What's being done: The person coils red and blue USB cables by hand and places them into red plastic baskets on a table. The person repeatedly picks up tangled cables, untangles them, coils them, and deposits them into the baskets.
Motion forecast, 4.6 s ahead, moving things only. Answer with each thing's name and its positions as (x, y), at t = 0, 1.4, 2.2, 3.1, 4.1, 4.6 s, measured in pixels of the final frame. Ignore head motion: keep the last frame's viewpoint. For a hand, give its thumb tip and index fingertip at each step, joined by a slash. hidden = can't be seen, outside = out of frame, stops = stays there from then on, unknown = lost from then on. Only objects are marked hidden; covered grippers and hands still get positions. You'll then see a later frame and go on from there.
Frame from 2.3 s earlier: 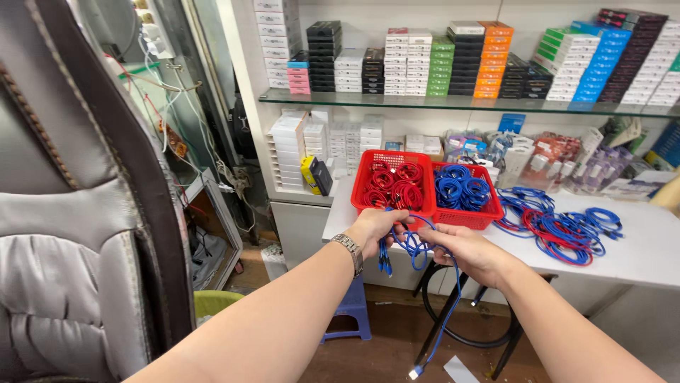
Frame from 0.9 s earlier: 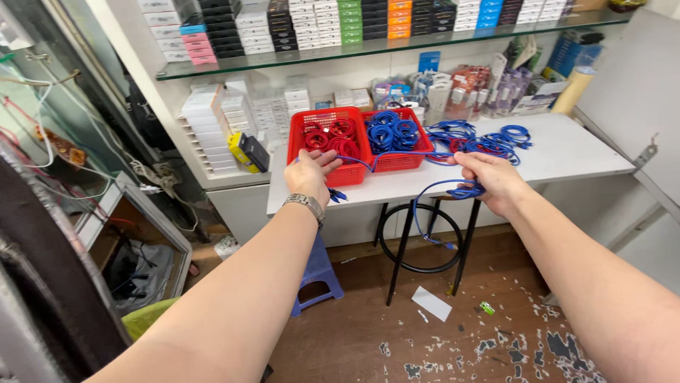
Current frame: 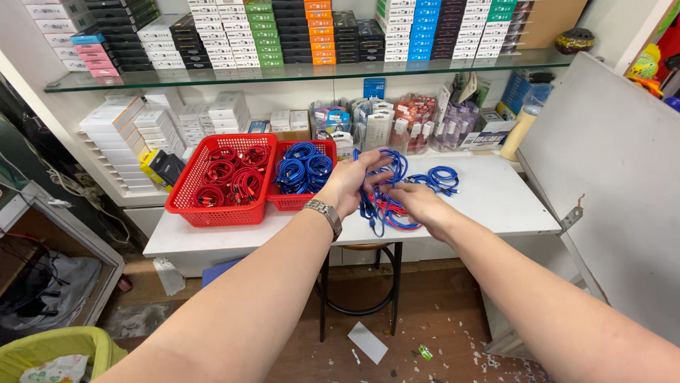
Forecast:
blue USB cable: (374, 189) (413, 120) (413, 124) (397, 117) (395, 117) (410, 133)
left hand: (373, 153)/(383, 154) (400, 107)/(400, 122) (400, 123)/(398, 128) (390, 106)/(388, 113) (337, 92)/(355, 98) (397, 97)/(403, 117)
right hand: (390, 191)/(383, 192) (425, 106)/(419, 107) (439, 103)/(429, 110) (413, 110)/(405, 124) (433, 116)/(425, 128) (447, 150)/(437, 142)

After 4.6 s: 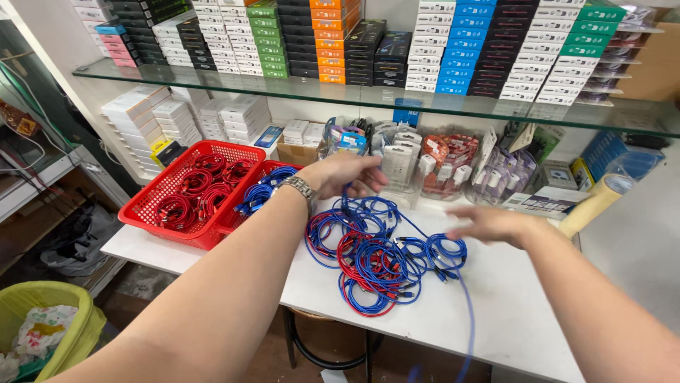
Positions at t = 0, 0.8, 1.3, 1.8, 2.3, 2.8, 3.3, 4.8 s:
blue USB cable: (388, 207) (417, 168) (416, 192) (452, 144) (411, 162) (385, 171) (445, 179) (413, 181)
left hand: (379, 157)/(384, 183) (360, 118)/(373, 132) (349, 122)/(368, 125) (385, 125)/(390, 139) (424, 105)/(439, 109) (392, 124)/(397, 128) (419, 175)/(430, 193) (418, 159)/(422, 187)
right hand: (446, 235)/(442, 215) (440, 198)/(432, 223) (462, 239)/(460, 248) (523, 165)/(511, 173) (402, 230)/(395, 244) (414, 243)/(406, 256) (497, 155)/(485, 166) (460, 180)/(450, 187)

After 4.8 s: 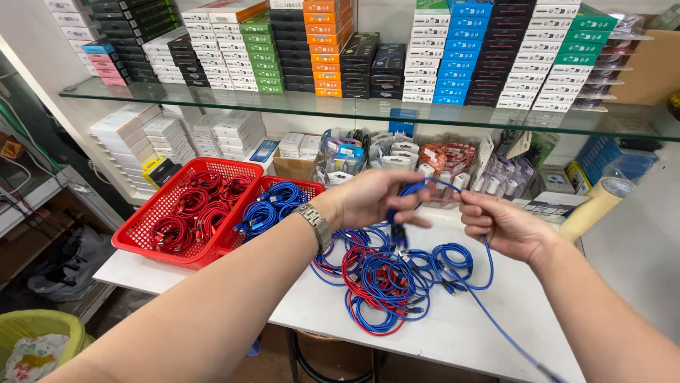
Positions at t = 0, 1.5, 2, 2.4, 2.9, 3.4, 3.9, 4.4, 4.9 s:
blue USB cable: (416, 194) (351, 149) (371, 208) (388, 187) (400, 168) (396, 178) (407, 192) (417, 205) (343, 222)
left hand: (421, 172)/(426, 200) (328, 114)/(336, 119) (376, 186)/(378, 208) (372, 147)/(384, 154) (382, 163)/(389, 168) (396, 182)/(394, 185) (413, 194)/(411, 190) (420, 210)/(413, 190) (338, 229)/(333, 228)
right hand: (463, 190)/(453, 198) (439, 228)/(428, 231) (425, 180)/(413, 190) (409, 175)/(409, 188) (433, 183)/(428, 173) (403, 201)/(406, 196) (420, 196)/(427, 181) (422, 198)/(424, 198) (350, 212)/(350, 204)

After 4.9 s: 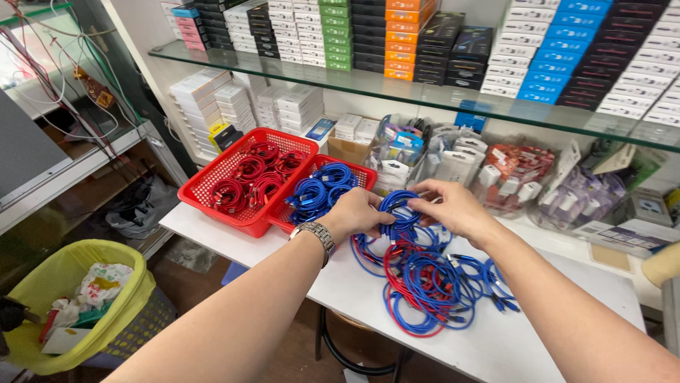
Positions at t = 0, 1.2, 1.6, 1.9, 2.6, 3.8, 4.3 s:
blue USB cable: (397, 213) (337, 180) stops
blue USB cable: (431, 281) hidden (420, 279) (446, 260) (460, 213) (474, 223) (431, 202)
left hand: (393, 220)/(387, 218) (347, 197)/(340, 191) (401, 223)/(397, 221) (411, 235)/(406, 243) (446, 198)/(452, 194) (446, 182)/(436, 146) (392, 129)/(406, 133)
right hand: (410, 205)/(409, 196) (352, 210)/(354, 213) (424, 293)/(434, 286) (450, 260)/(455, 256) (516, 163)/(508, 170) (475, 179)/(466, 184) (536, 204)/(532, 220)

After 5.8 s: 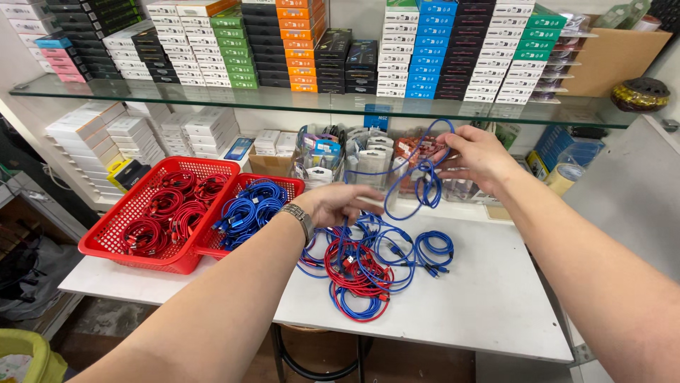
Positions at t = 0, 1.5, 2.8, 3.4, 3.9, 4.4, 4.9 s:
blue USB cable: (414, 186) (395, 194) (399, 187) (423, 185) (444, 192) (394, 209) (445, 179)
left hand: (374, 196)/(377, 202) (359, 150)/(368, 160) (360, 145)/(366, 158) (406, 187)/(426, 195) (380, 194)/(360, 217) (389, 169)/(376, 182) (378, 230)/(382, 239)
right hand: (447, 137)/(439, 143) (475, 194)/(476, 196) (448, 121)/(441, 135) (468, 122)/(461, 117) (550, 134)/(541, 151) (401, 220)/(389, 220) (484, 144)/(478, 147)

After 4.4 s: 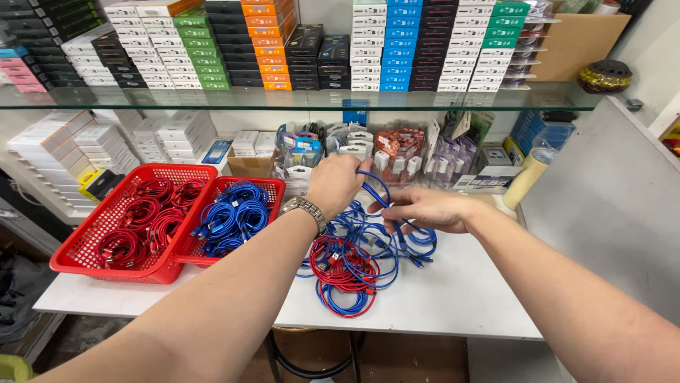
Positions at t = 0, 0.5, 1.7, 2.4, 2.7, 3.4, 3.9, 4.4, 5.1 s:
blue USB cable: (376, 202) (424, 170) (458, 168) (353, 192) (343, 184) (333, 138) (352, 180) (342, 162) (346, 177)
left hand: (369, 163)/(358, 176) (362, 224)/(366, 233) (361, 263)/(359, 280) (339, 151)/(351, 152) (324, 146)/(337, 160) (286, 91)/(304, 88) (315, 177)/(316, 191) (297, 153)/(292, 168) (351, 159)/(335, 189)
right hand: (383, 214)/(371, 213) (461, 133)/(456, 136) (521, 55)/(508, 60) (430, 139)/(427, 139) (359, 171)/(352, 188) (374, 171)/(366, 176) (368, 179)/(358, 190) (407, 135)/(387, 157) (331, 193)/(334, 197)

